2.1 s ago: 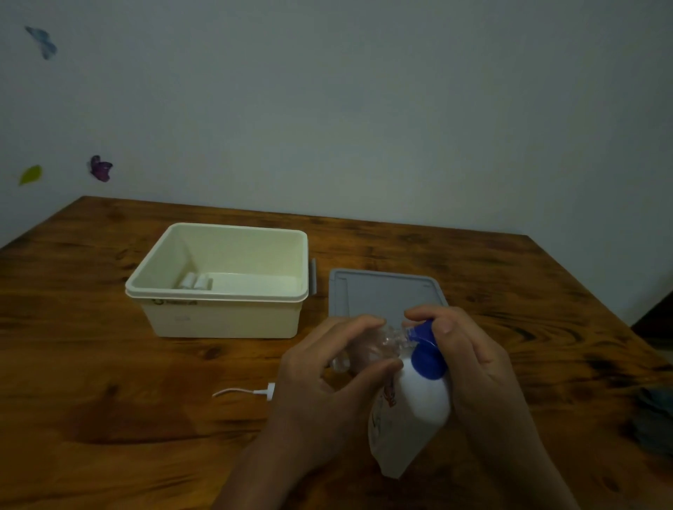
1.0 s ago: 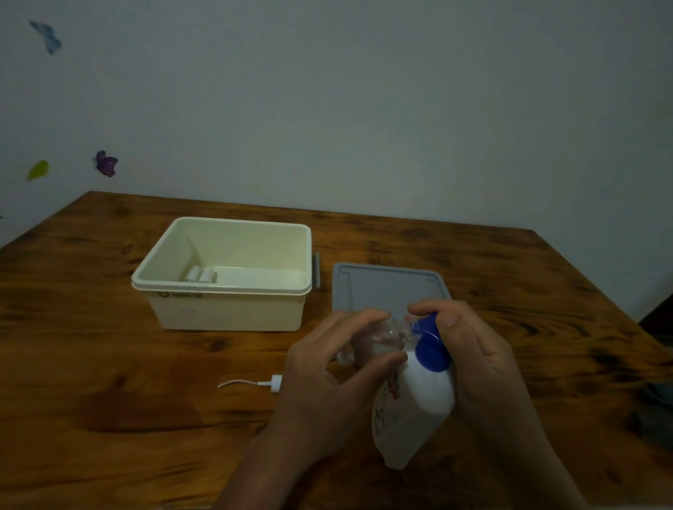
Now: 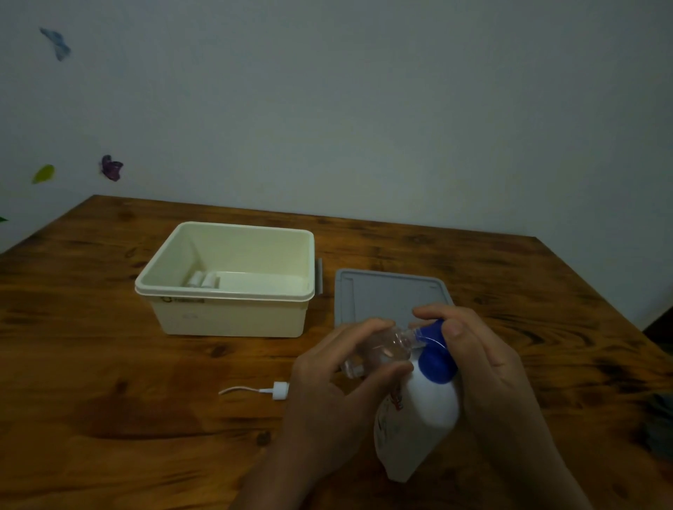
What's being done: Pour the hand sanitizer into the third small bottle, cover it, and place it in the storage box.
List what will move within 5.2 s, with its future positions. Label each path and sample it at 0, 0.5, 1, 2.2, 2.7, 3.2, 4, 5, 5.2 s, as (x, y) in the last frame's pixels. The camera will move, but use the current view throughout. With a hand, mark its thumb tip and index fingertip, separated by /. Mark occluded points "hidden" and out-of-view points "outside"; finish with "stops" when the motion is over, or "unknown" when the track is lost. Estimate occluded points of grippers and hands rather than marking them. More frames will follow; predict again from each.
small clear bottle: (382, 350) (382, 352) (383, 353) (386, 356) (386, 358) (386, 358) (395, 362) (369, 368) (328, 370)
white sanitizer bottle with blue pump: (419, 413) (417, 415) (417, 416) (422, 415) (421, 416) (421, 417) (426, 427) (413, 416) (413, 416)
left hand: (407, 364)/(405, 324) (407, 364)/(401, 325) (410, 364)/(399, 320) (416, 368)/(408, 328) (411, 370)/(400, 333) (414, 364)/(405, 333) (422, 375)/(409, 340) (404, 377)/(380, 342) (353, 380)/(336, 337)
right hand: (453, 332)/(414, 321) (451, 330)/(413, 321) (459, 332)/(415, 320) (458, 335)/(415, 326) (458, 335)/(418, 323) (457, 333)/(416, 324) (462, 338)/(423, 323) (481, 298)/(461, 275) (405, 300)/(388, 270)

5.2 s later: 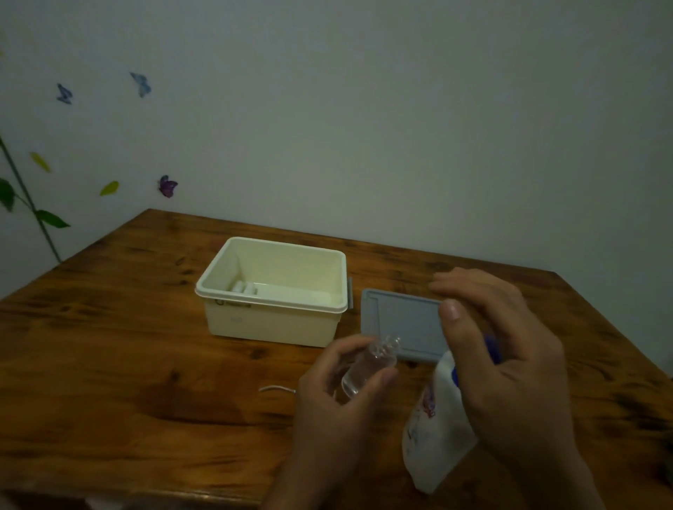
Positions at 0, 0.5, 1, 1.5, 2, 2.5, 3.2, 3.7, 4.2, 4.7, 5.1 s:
small clear bottle: (369, 366) (244, 384) (233, 392) (223, 393) (248, 403) (257, 405) (257, 406) (262, 409) (265, 408) (269, 407) (270, 405)
white spray cap with tube: (284, 389) (284, 389) (299, 359) (288, 371) (279, 389) (281, 390) (286, 388) (299, 388) (312, 385) stops
left hand: (391, 375)/(376, 339) (271, 385)/(258, 363) (257, 393)/(244, 370) (253, 395)/(241, 369) (279, 415)/(274, 374) (288, 419)/(285, 376) (288, 422)/(285, 377) (298, 428)/(289, 381) (293, 434)/(293, 390) (307, 437)/(297, 387) (308, 425)/(294, 367)
right hand: (443, 306)/(428, 283) (303, 359)/(292, 331) (306, 367)/(300, 353) (302, 389)/(293, 359) (286, 397)/(272, 377) (301, 383)/(296, 385) (294, 392)/(293, 372) (292, 390)/(295, 379) (286, 395)/(300, 393) (292, 391)/(304, 382) (299, 387)/(304, 390)

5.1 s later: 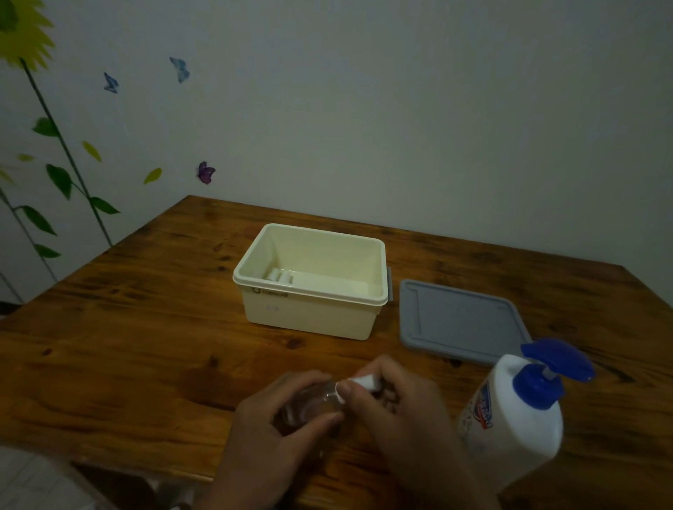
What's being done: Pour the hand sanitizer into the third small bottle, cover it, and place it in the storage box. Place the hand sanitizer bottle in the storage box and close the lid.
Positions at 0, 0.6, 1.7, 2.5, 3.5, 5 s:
small clear bottle: (312, 404) (321, 409) (300, 263) (297, 292) (299, 281) (299, 281)
white spray cap with tube: (361, 385) (373, 379) (304, 233) hidden (302, 275) (302, 275)
white sanitizer bottle with blue pump: (512, 422) (512, 422) (512, 422) (512, 422) (512, 422) (490, 403)
left hand: (351, 427)/(336, 363) (365, 428)/(358, 368) (295, 242)/(301, 236) (269, 243)/(278, 254) (313, 315)/(324, 307) (577, 352)/(560, 304)
right hand: (341, 385)/(347, 389) (348, 381)/(347, 389) (301, 231)/(300, 244) (296, 278)/(304, 281) (332, 345)/(329, 341) (504, 388)/(502, 340)

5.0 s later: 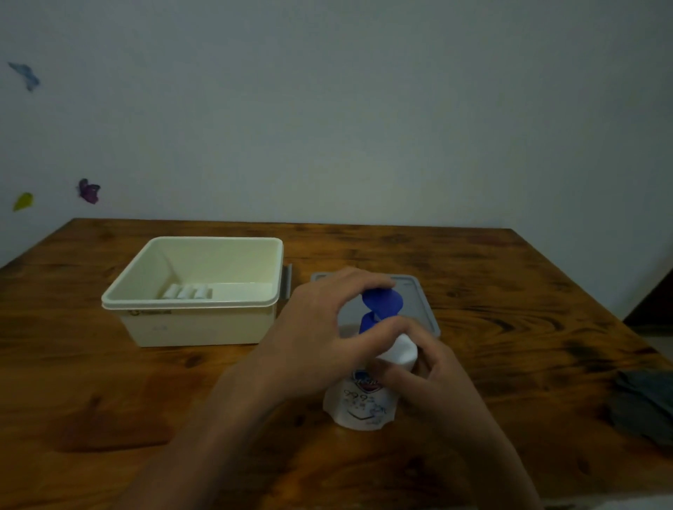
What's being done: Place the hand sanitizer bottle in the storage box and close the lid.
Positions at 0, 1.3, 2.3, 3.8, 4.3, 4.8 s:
white sanitizer bottle with blue pump: (370, 379) (332, 337) (210, 230) (220, 283) stops
left hand: (403, 319)/(399, 276) (319, 330)/(311, 286) (196, 216)/(182, 200) (175, 246)/(171, 240) (228, 318)/(228, 307) (363, 324)/(326, 281)
right hand: (370, 364)/(369, 319) (334, 347)/(342, 293) (206, 219)/(210, 182) (218, 248)/(218, 242) (348, 297)/(356, 284) (416, 299)/(441, 289)

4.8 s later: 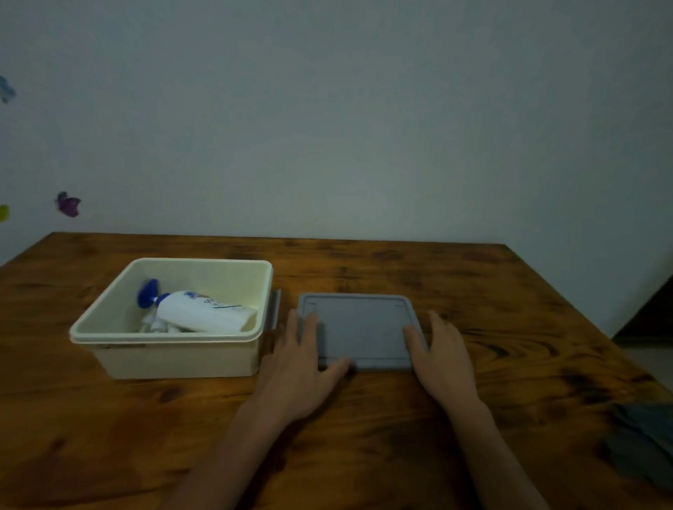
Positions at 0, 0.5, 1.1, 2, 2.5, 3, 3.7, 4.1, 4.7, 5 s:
grey box lid: (361, 330) (361, 331) (385, 279) (211, 269) (167, 295) (170, 297) (185, 301) (178, 298) (192, 297) (208, 301)
cream storage box: (180, 320) (180, 320) (180, 320) (180, 320) (180, 320) (180, 320) (180, 320) (180, 320) (179, 334) (195, 342)
left hand: (352, 355)/(314, 306) (351, 367)/(321, 320) (372, 307)/(339, 269) (178, 299)/(162, 263) (128, 335)/(118, 294) (124, 288)/(116, 254) (163, 277)/(158, 249) (128, 264)/(129, 250) (112, 286)/(122, 270) (127, 293)/(141, 274)
right hand: (407, 325)/(434, 313) (375, 367)/(410, 315) (406, 313)/(434, 279) (228, 303)/(282, 262) (171, 334)/(237, 286) (191, 290)/(240, 250) (185, 279)/(216, 252) (219, 266)/(237, 250) (251, 274)/(270, 255) (269, 278)/(285, 259)

